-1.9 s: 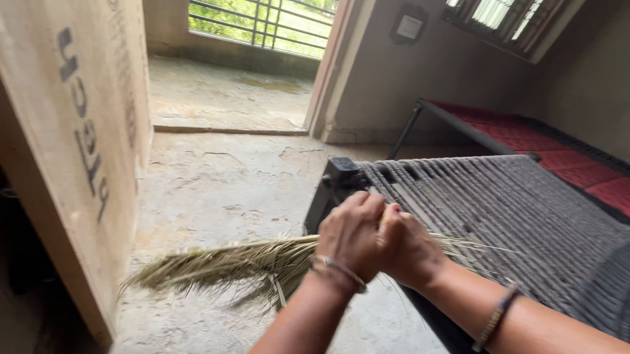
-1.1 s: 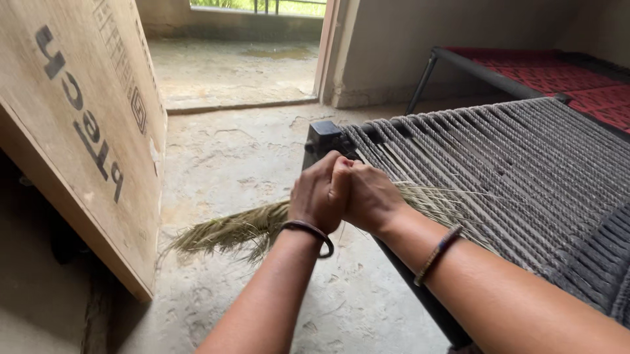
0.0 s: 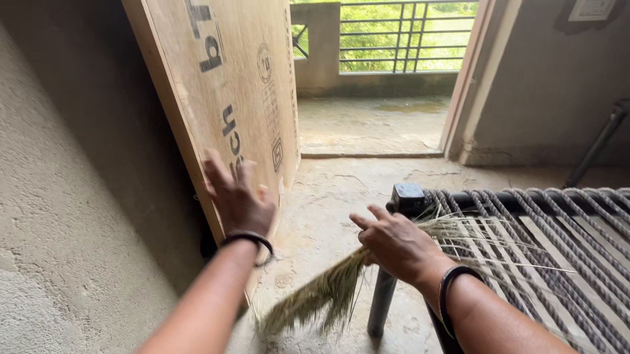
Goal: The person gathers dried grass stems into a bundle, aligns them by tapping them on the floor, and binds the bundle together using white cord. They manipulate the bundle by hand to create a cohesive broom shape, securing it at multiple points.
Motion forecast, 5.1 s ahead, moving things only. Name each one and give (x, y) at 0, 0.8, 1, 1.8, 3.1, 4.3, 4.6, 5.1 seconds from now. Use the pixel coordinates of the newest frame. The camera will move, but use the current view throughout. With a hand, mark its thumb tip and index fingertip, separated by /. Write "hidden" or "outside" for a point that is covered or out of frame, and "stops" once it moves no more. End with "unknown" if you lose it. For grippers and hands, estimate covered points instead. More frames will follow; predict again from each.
dried grass broom: (335, 283) (275, 251) (284, 244) (307, 271) (320, 259) (304, 350) hidden hidden
wooden door with black lettering: (236, 98) (207, 112) (200, 110) (205, 116) (292, 120) (279, 152) (289, 162) (299, 162)
left hand: (257, 187)/(249, 165) (225, 171)/(155, 144) (215, 170)/(148, 145) (198, 163)/(149, 160) (318, 170)/(291, 148) (313, 255)/(285, 220) (307, 254)/(300, 219) (288, 278)/(301, 254)
right hand: (363, 257)/(377, 251) (292, 211)/(289, 212) (302, 211)/(303, 217) (305, 232)/(308, 228) (328, 221)/(333, 220) (285, 314)/(297, 316) (294, 315)/(301, 311) (288, 302)/(296, 309)

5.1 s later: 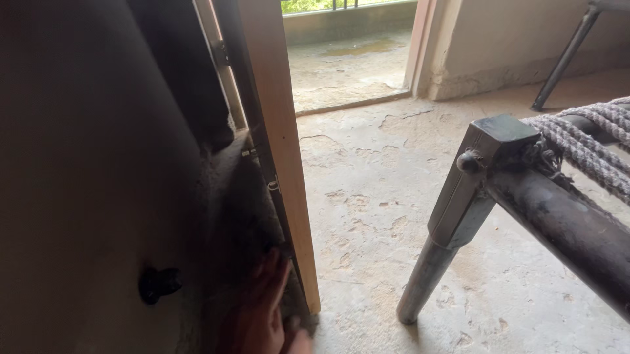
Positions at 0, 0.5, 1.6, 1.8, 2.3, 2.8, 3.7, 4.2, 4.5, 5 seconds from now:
dried grass broom: hidden hidden outside outside (405, 326) (325, 318) (299, 268) (341, 271) (296, 263) (311, 289)
wooden door with black lettering: (266, 98) (282, 87) (179, 67) (163, 61) (154, 75) (166, 119) (197, 307) stops
left hand: (277, 296)/(291, 253) (315, 280)/(344, 254) (258, 331)/(252, 288) (250, 330)/(241, 295) (242, 332)/(226, 300) (245, 322)/(233, 298) (249, 328)/(252, 292) (313, 336)/(310, 293) (327, 327)/(318, 308) (355, 335)/(347, 315)
right hand: (275, 316)/(286, 321) (282, 320)/(290, 321) outside/(482, 337) outside/(503, 347) (494, 336)/(507, 316) outside (330, 301)/(338, 300) (389, 309)/(398, 315) (339, 314)/(349, 310) (370, 342)/(375, 331)

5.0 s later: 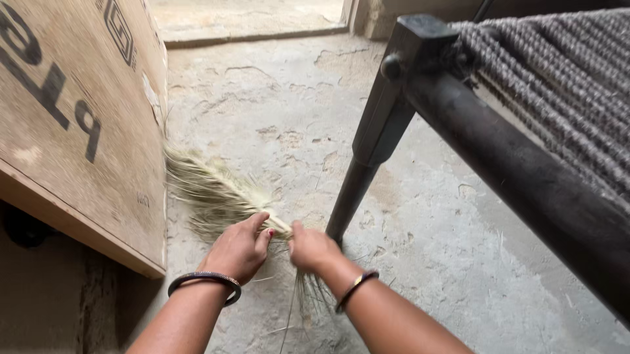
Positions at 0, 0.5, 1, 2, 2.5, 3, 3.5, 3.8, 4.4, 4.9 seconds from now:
dried grass broom: (231, 197) (226, 168) (230, 190) (241, 212) (251, 223) (265, 195) (272, 172) (221, 195) (236, 188) (304, 166)
left hand: (269, 231)/(265, 216) (238, 206)/(237, 198) (253, 254)/(255, 240) (300, 297)/(293, 282) (290, 317)/(286, 304) (287, 276)/(285, 263) (274, 254)/(274, 249) (260, 237)/(262, 239) (258, 232)/(259, 233) (240, 228)/(242, 228)
right hand: (288, 239)/(296, 232) (245, 212)/(263, 201) (257, 250)/(270, 239) (308, 264)/(310, 246) (306, 291)/(316, 281) (292, 280)/(298, 270) (293, 228)/(301, 219) (274, 255)/(280, 243) (288, 249)/(294, 235) (261, 229)/(267, 237)

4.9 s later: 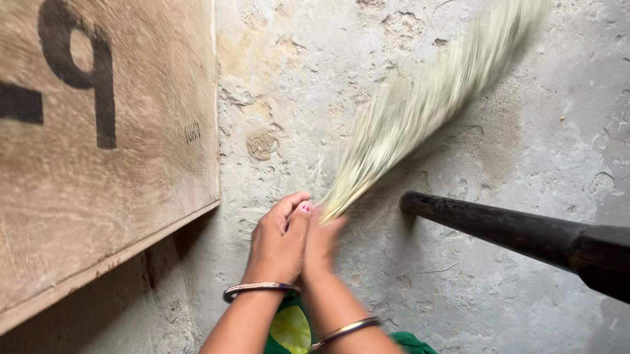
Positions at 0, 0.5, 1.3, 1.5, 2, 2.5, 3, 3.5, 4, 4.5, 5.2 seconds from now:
dried grass broom: (408, 123) (403, 62) (444, 194) (435, 80) (443, 140) (432, 94) (395, 152) (336, 223) (375, 199) (419, 248) (446, 270)
left hand: (305, 207)/(306, 196) (318, 139)/(319, 123) (342, 104)/(341, 94) (338, 78)/(335, 67) (333, 79)/(330, 70) (330, 128)/(326, 120) (311, 245)/(309, 230) (341, 279)/(339, 274) (334, 278)/(334, 271) (349, 287)/(348, 280) (356, 289)/(357, 280)
right hand: (325, 191)/(326, 195) (333, 128)/(334, 132) (383, 128)/(380, 120) (343, 107)/(338, 108) (358, 129)/(354, 126) (348, 145)/(347, 148) (330, 226)/(329, 223) (372, 323)/(379, 320) (385, 243)/(391, 247) outside/(492, 353) outside

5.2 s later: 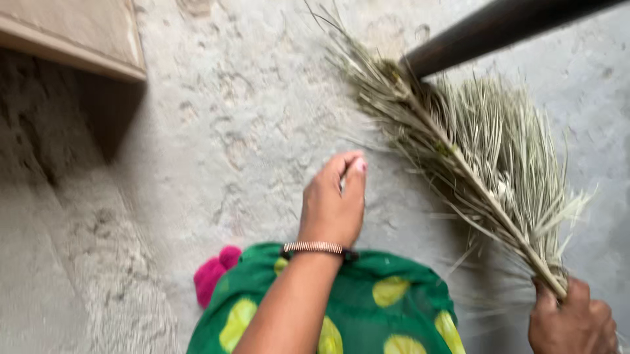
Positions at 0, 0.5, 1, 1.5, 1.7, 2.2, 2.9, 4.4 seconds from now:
dried grass broom: (463, 162) (455, 153) (479, 148) (495, 146) (512, 95) (539, 205) (585, 141) hidden
left hand: (360, 161)/(359, 155) (402, 202)/(398, 194) (408, 192)/(402, 187) (409, 190)/(405, 186) (405, 190)/(400, 185) (404, 160)/(399, 153) (397, 141)/(393, 136) unknown
right hand: (536, 289)/(564, 294) (496, 280)/(524, 278) (507, 258)/(536, 254) (504, 263)/(531, 258) (501, 161)/(521, 165) (446, 147)/(432, 150) (488, 148)/(483, 152) unknown

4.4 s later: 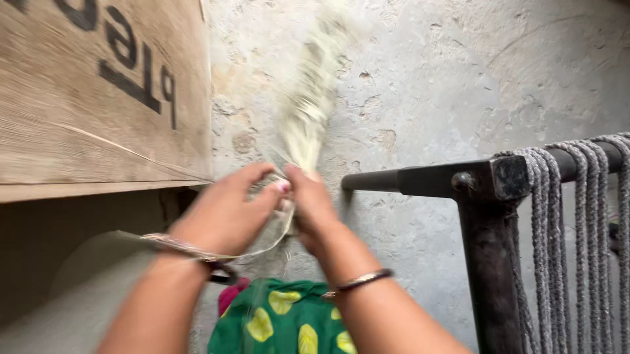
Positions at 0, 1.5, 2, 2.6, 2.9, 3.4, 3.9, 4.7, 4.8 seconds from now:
dried grass broom: (310, 108) (358, 154) (396, 119) (370, 27) (424, 57) (409, 61) (405, 24) outside outside
left hand: (277, 186)/(268, 168) (266, 150)/(263, 149) (273, 136)/(271, 135) (315, 81)/(310, 78) (338, 47)/(333, 48) (353, 18)/(348, 21) (342, 10)/(337, 10) (338, 10)/(332, 4) (338, 11)/(332, 7)
right hand: (292, 170)/(283, 177) (291, 149)/(280, 148) (336, 131)/(323, 133) (325, 68)/(321, 74) (374, 67)/(364, 73) (354, 65)/(347, 68) (354, 50)/(353, 55) (376, 18)/(384, 24) (365, 8)/(372, 23)

